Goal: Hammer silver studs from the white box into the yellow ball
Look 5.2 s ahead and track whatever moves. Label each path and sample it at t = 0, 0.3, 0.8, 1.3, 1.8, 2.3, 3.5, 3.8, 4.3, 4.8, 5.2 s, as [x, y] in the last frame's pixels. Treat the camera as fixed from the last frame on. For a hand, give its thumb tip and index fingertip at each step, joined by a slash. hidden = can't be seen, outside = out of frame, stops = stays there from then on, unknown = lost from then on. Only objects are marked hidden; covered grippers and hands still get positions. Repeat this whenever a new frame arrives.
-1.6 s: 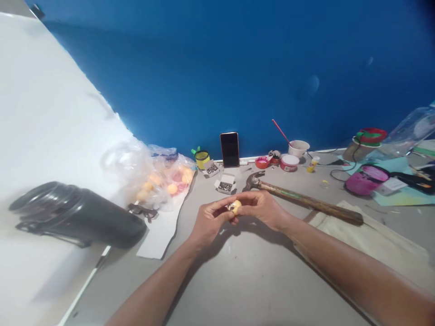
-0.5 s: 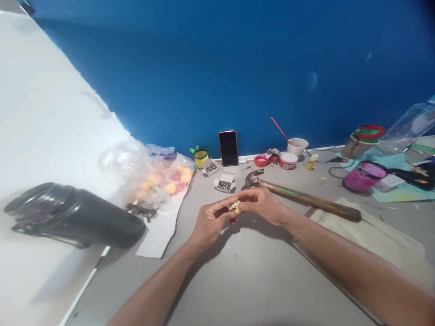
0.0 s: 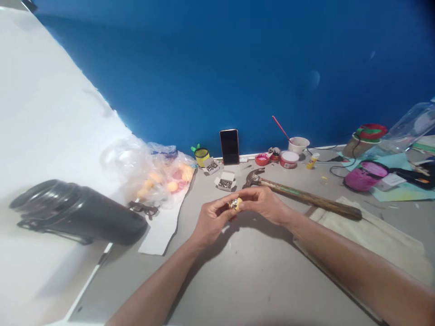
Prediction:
right hand: [237, 208]/[229, 199] [236, 205]/[230, 200] [234, 208]/[225, 196] [234, 208]/[225, 205] [235, 210]/[225, 204] [235, 211]/[226, 202] [243, 217]/[229, 208] [241, 217]/[229, 208] [243, 217]/[231, 208] [243, 211]/[229, 209] [244, 215]/[229, 204]

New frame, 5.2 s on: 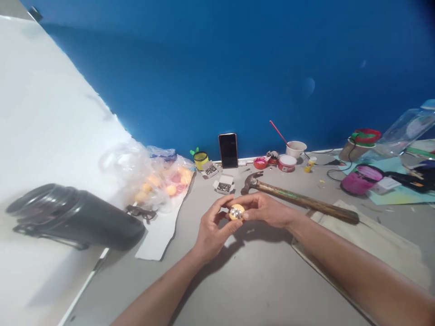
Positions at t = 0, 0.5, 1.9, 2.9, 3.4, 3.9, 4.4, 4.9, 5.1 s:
yellow studded ball: [237, 213] [235, 212] [232, 208] [231, 211] [235, 213] [237, 213] [234, 209] [225, 203] [221, 200]
left hand: [240, 219]/[234, 197] [234, 210]/[238, 200] [236, 211]/[236, 200] [239, 215]/[233, 205] [241, 219]/[237, 210] [245, 221]/[239, 208] [240, 215]/[240, 203] [231, 207]/[228, 199] [228, 202]/[228, 198]
right hand: [242, 218]/[227, 208] [237, 223]/[225, 210] [233, 215]/[232, 202] [233, 209]/[230, 208] [232, 210]/[236, 210] [232, 206]/[238, 208] [234, 199]/[236, 205] [258, 181]/[258, 182] [261, 183]/[261, 185]

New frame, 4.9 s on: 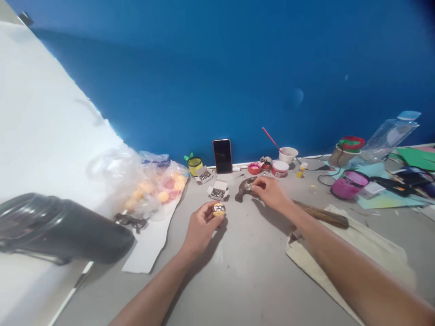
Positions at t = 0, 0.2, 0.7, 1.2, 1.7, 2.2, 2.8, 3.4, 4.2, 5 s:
yellow studded ball: [219, 210] [215, 208] [212, 206] [212, 206] [211, 206] [206, 208] [210, 217] [217, 215] [215, 217] [216, 220]
silver stud: hidden hidden hidden hidden hidden hidden [223, 217] [223, 208] [227, 216] [221, 219]
left hand: [225, 215]/[222, 206] [221, 210]/[222, 205] [217, 207]/[218, 206] [217, 207]/[216, 203] [217, 209]/[215, 201] [215, 213]/[211, 202] [221, 216]/[220, 220] [217, 210]/[222, 204] [225, 220]/[222, 216] [223, 223]/[221, 221]
right hand: [253, 187]/[253, 188] [255, 189]/[255, 191] [227, 192]/[224, 192] [219, 194]/[216, 192] [218, 193]/[216, 193] [221, 201]/[221, 202] [224, 217]/[225, 214] [222, 209]/[226, 212] [224, 211]/[230, 215] [222, 219]/[223, 222]

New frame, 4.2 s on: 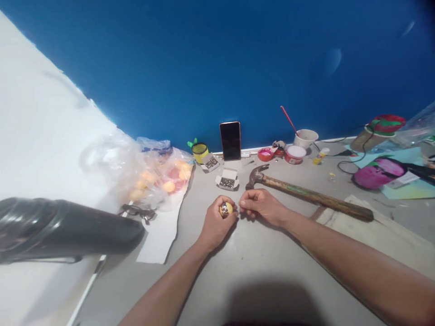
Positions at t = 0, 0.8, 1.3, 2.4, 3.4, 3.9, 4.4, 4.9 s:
left hand: [237, 213]/[233, 208] [234, 216]/[232, 213] [237, 214]/[231, 215] [238, 215]/[232, 219] [238, 217]/[232, 220] [237, 218]/[232, 220] [236, 217]/[232, 217] [231, 210]/[225, 201]
right hand: [237, 206]/[242, 208] [234, 213]/[235, 215] [233, 214]/[235, 217] [233, 215]/[237, 220] [233, 217]/[238, 222] [235, 217]/[238, 222] [235, 211]/[240, 214] [265, 184]/[272, 183]

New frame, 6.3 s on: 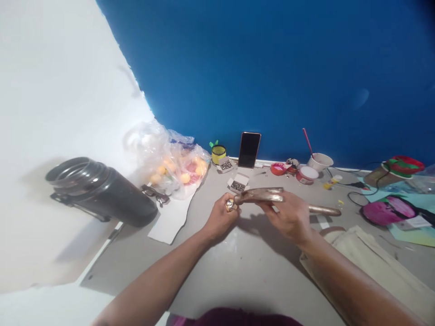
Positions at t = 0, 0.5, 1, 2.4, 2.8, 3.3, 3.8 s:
wooden-handled claw hammer: [288, 203] [288, 203] [291, 204] [311, 211] stops
left hand: [240, 212]/[237, 207] [235, 214]/[238, 194] [238, 216]/[232, 184] [236, 207]/[233, 202] stops
right hand: [260, 201]/[261, 200] [261, 200]/[260, 200] [260, 201]/[261, 201] [249, 186]/[250, 189] [239, 185]/[236, 187] [237, 186]/[234, 186] [238, 189]/[235, 191]

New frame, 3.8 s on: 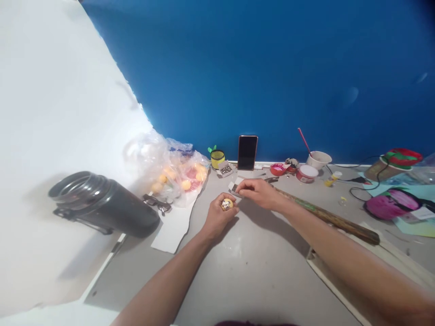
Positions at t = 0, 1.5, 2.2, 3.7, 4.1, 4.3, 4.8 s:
yellow studded ball: [226, 205] [236, 215] [237, 216] [229, 208] stops
wooden-handled claw hammer: [315, 210] [315, 210] [315, 210] [318, 199] [286, 198] [288, 192] [288, 194]
silver stud: [236, 192] [242, 217] [241, 218] hidden hidden hidden hidden
left hand: [239, 210]/[234, 203] [246, 223]/[239, 216] [246, 221]/[239, 217] [245, 212]/[234, 207] [246, 214]/[237, 209] [244, 213]/[236, 209] [239, 213]/[238, 208]
right hand: [239, 192]/[236, 194] [243, 218]/[243, 219] [243, 219]/[243, 220] [280, 191]/[285, 189] [261, 196]/[258, 189] [261, 194]/[261, 193] [263, 193]/[260, 187]

